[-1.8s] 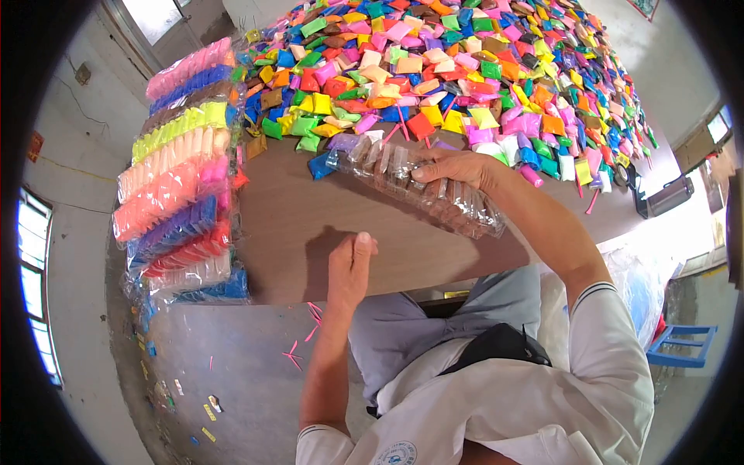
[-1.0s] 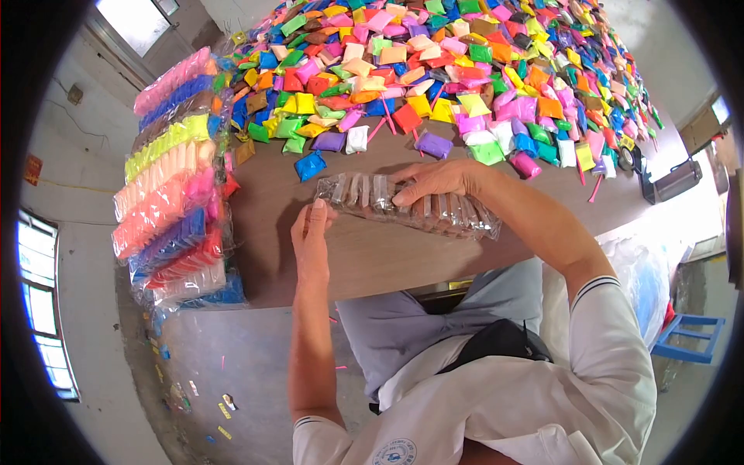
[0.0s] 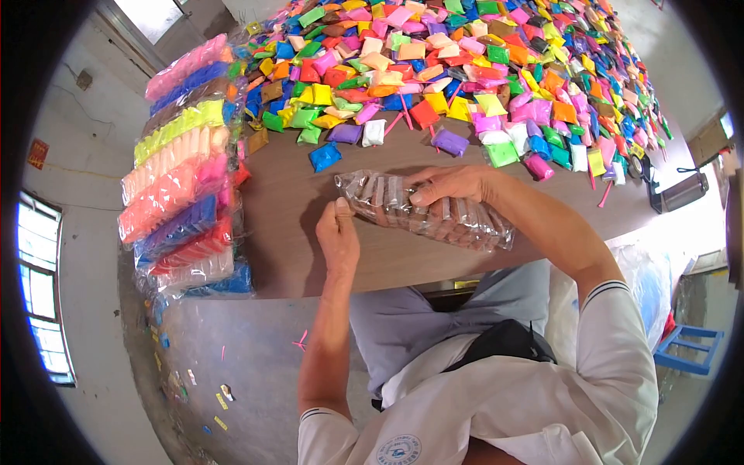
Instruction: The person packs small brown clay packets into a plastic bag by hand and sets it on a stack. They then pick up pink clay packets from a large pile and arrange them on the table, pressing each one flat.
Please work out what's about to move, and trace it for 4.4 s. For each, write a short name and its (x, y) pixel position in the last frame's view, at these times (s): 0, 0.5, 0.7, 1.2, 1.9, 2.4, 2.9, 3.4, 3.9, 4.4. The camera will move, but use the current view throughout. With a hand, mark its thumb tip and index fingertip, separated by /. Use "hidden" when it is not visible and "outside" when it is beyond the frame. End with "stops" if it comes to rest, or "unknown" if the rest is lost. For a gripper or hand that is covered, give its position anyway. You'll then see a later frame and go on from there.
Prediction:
clear bag of brown clay packets: (424, 209) (402, 179) (377, 140) (280, 20) (169, 89) (184, 83) stops
left hand: (340, 199)/(349, 212) (286, 222)/(296, 229) (296, 229)/(298, 237) (306, 229)/(303, 236) (303, 229)/(301, 232) (305, 229)/(303, 234) (308, 228)/(305, 235) (325, 235)/(318, 238) (320, 236)/(313, 243) (315, 237)/(308, 248)
right hand: (412, 202)/(398, 198) (388, 166)/(385, 156) (340, 116)/(341, 122) (238, 11)/(257, 13) (171, 97)/(159, 84) (190, 27)/(202, 7) (219, 61)/(227, 51) (476, 230)/(485, 227) (475, 231)/(484, 230) (489, 231)/(498, 234)

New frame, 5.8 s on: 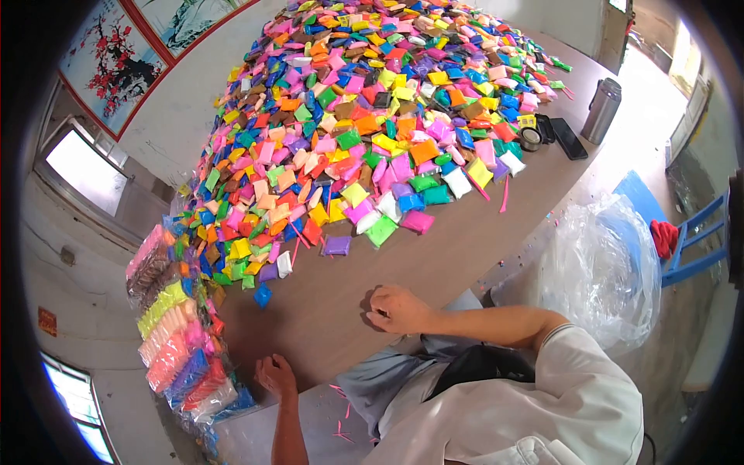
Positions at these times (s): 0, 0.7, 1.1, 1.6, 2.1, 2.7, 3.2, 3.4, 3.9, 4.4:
bright pink clay packet: (387, 179) (387, 179) (387, 179) (387, 179) (387, 179) (387, 179) (387, 179) (387, 179) (389, 173) (358, 258)
left hand: (275, 357)/(275, 364) (277, 357)/(277, 363) (277, 356)/(278, 362) (301, 338)/(301, 347) (363, 290)/(356, 297) (361, 289)/(356, 295) (361, 289)/(357, 295) (361, 288)/(356, 294) (359, 289)/(355, 294) (345, 286)/(351, 289)
right hand: (372, 317)/(383, 314) (372, 320)/(379, 315) (371, 321)/(380, 314) (372, 321)/(378, 315) (374, 315)/(382, 311) (414, 250)/(419, 246) (411, 203)/(413, 197) (392, 184)/(404, 180) (391, 176)/(402, 171) (361, 261)/(360, 255)

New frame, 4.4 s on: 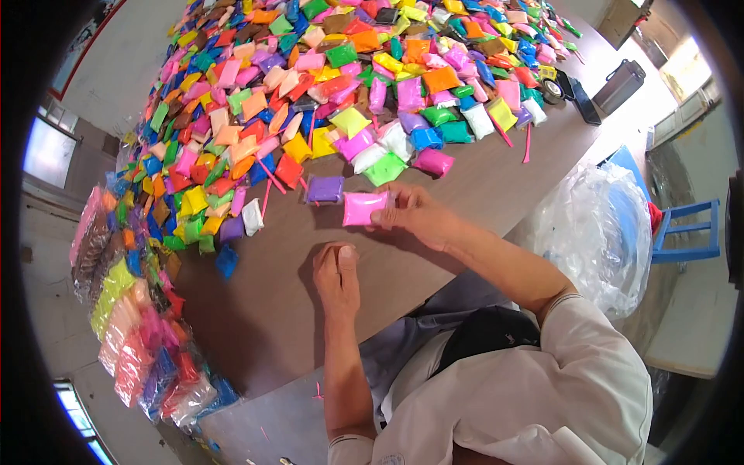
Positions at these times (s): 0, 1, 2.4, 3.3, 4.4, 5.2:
bright pink clay packet: (365, 208) (353, 218) (279, 281) stops
left hand: (346, 248)/(350, 250) (351, 250)/(350, 256) (365, 257)/(355, 245) stops
right hand: (372, 214)/(367, 204) (356, 217)/(359, 218) (301, 281)/(283, 278) (328, 147)/(332, 131) (382, 88)/(380, 72) (389, 64)/(380, 53)

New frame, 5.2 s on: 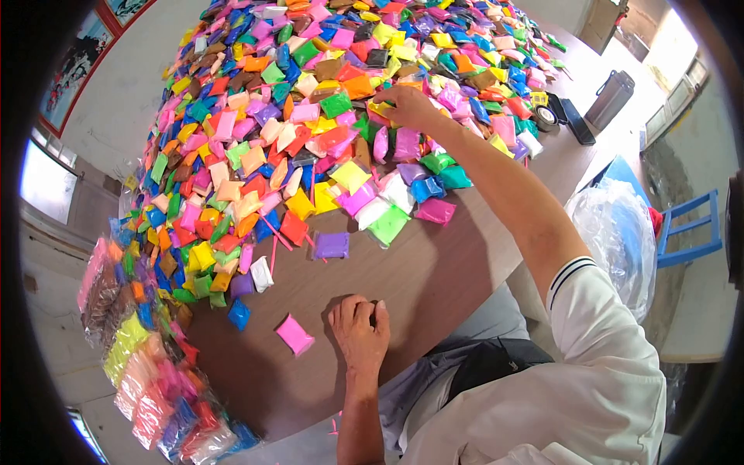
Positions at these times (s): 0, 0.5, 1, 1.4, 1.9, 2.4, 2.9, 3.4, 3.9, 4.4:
light pink clay packet: hidden hidden hidden hidden hidden (304, 114) (329, 119) (375, 170) (371, 228) (361, 256)
yellow clay packet: (381, 110) (401, 93) (396, 101) stops
right hand: (384, 112)/(374, 100) (415, 90)/(405, 76) (358, 148)/(342, 138) (345, 132)/(339, 126) (376, 127)/(375, 115) (312, 118)/(303, 103) (340, 124)/(342, 131) (384, 178)/(383, 181) (369, 223)/(374, 232) (363, 260)/(368, 249)

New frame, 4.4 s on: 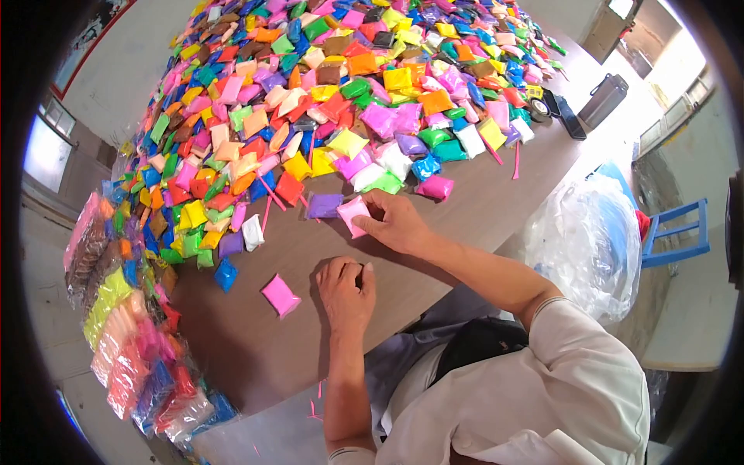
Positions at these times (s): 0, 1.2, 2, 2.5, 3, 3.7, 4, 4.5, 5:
bright pink clay packet: (280, 295) (280, 295) (287, 278) (280, 286) (275, 288) stops
light pink clay packet: (355, 216) (360, 215) (360, 215) (360, 215) (360, 215) (345, 206) (334, 205) (315, 202) (315, 202)
light pink clay packet: hidden hidden (282, 147) (282, 147) (282, 147) (282, 147) (282, 147) (257, 155) (281, 159)
right hand: (357, 219)/(363, 209) (353, 196)/(356, 185) (291, 282)/(280, 264) (286, 282)/(276, 259) (282, 288)/(273, 273) (353, 221)/(351, 206) (315, 193)/(314, 186) (266, 168)/(254, 161) (283, 150)/(276, 155)

